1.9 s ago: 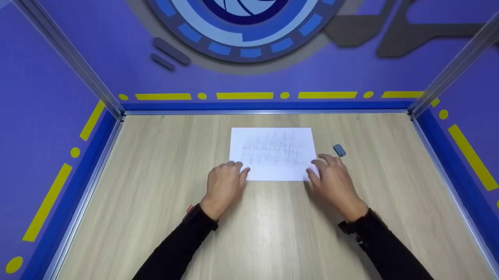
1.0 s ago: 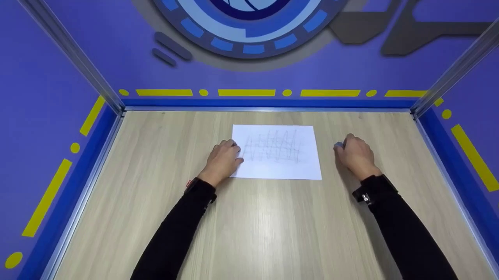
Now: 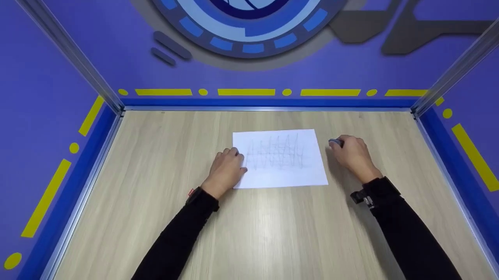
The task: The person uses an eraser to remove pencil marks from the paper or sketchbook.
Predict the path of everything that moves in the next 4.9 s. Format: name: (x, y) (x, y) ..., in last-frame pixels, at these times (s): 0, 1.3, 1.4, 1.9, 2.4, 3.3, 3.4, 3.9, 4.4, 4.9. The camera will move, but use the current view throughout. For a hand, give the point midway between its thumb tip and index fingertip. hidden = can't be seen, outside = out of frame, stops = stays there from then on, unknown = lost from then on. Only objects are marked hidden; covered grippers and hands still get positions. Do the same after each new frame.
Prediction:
small blue-gray eraser: (335, 142) (275, 150) (267, 151) (256, 149) (255, 151) (279, 146) (269, 147) (272, 146) (257, 148) (286, 141)
left hand: (247, 167) (254, 182) stops
right hand: (336, 148) (278, 158) (271, 158) (259, 157) (258, 159) (281, 153) (272, 153) (276, 152) (261, 155) (290, 149)

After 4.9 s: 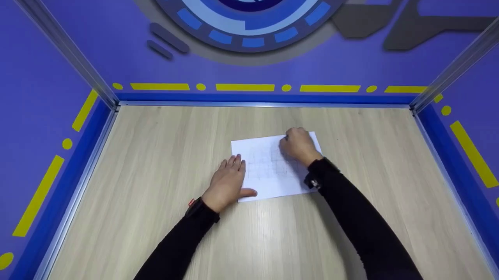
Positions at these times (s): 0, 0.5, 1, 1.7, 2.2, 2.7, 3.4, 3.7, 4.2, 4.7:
small blue-gray eraser: (285, 138) (260, 141) (284, 139) (261, 141) (270, 139) (295, 136) (270, 138) (303, 135) (259, 141) (282, 136)
right hand: (290, 146) (264, 147) (286, 145) (264, 146) (274, 145) (297, 143) (273, 145) (303, 142) (263, 145) (284, 143)

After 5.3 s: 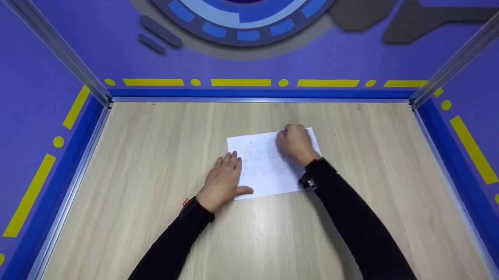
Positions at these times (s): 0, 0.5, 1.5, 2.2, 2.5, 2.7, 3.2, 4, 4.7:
small blue-gray eraser: (284, 132) (262, 136) (251, 139) (299, 131) (265, 138) (247, 141) (272, 136) (256, 139) (288, 137)
right hand: (286, 139) (266, 141) (256, 144) (301, 138) (268, 145) (252, 148) (275, 142) (259, 144) (290, 144)

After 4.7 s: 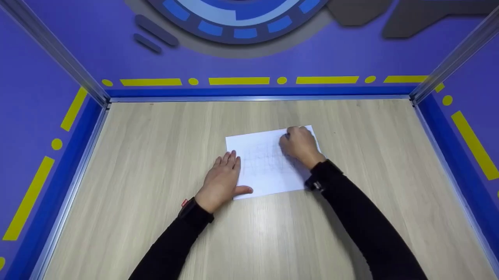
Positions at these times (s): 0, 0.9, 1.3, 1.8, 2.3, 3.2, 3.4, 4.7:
small blue-gray eraser: (287, 135) (251, 141) (278, 135) (294, 134) (246, 142) (305, 135) (279, 136) (299, 135)
right hand: (290, 142) (255, 147) (282, 143) (296, 141) (251, 146) (306, 142) (283, 144) (301, 143)

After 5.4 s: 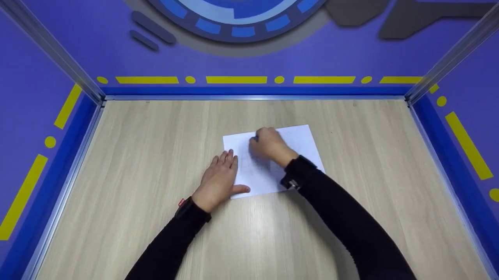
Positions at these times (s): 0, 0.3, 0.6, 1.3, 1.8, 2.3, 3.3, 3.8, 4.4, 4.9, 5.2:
small blue-gray eraser: (256, 138) (242, 142) (255, 139) (303, 135) (287, 135) (241, 139) (306, 134) (272, 136) (246, 139) (278, 135) (291, 134)
right hand: (258, 145) (247, 150) (259, 148) (306, 142) (290, 143) (244, 147) (309, 141) (275, 143) (249, 147) (283, 143) (296, 142)

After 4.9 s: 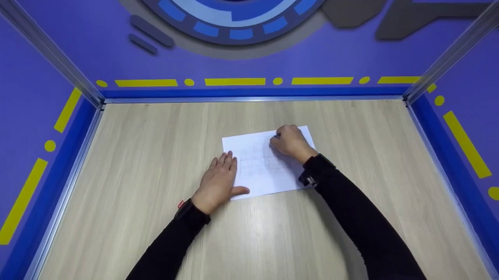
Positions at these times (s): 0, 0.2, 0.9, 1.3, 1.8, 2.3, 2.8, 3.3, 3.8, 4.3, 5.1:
small blue-gray eraser: (277, 136) (290, 135) (261, 138) (238, 142) (276, 136) (279, 136) (240, 144) (281, 137) (293, 136) (239, 145) (297, 137)
right hand: (282, 144) (295, 143) (264, 146) (242, 148) (280, 145) (282, 143) (244, 150) (284, 145) (295, 144) (243, 153) (299, 146)

